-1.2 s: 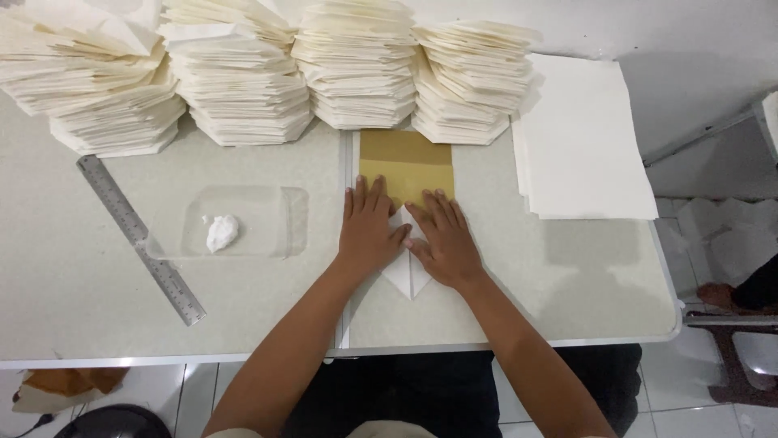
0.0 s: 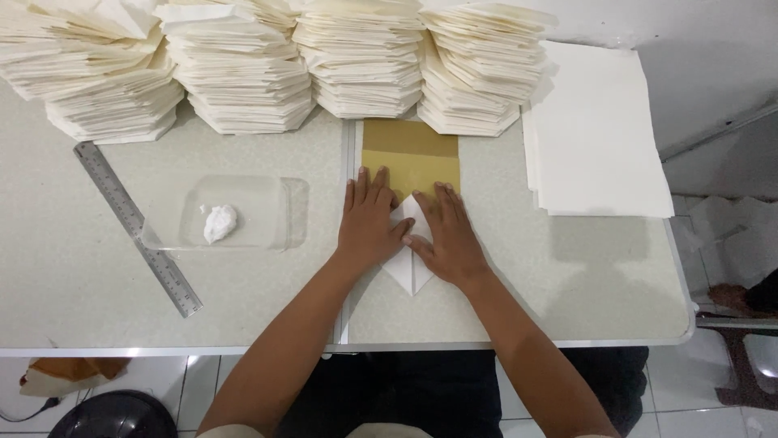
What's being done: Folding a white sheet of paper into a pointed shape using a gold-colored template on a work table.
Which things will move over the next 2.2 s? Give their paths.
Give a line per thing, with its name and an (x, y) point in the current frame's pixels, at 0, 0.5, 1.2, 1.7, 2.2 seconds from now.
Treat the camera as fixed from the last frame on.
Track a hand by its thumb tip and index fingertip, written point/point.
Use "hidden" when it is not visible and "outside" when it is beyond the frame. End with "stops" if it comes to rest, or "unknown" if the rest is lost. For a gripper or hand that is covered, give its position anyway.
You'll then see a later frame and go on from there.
right hand: (404, 236)/(414, 194) (405, 238)/(413, 199) (399, 240)/(413, 191) (415, 228)/(438, 177) (426, 221)/(450, 171)

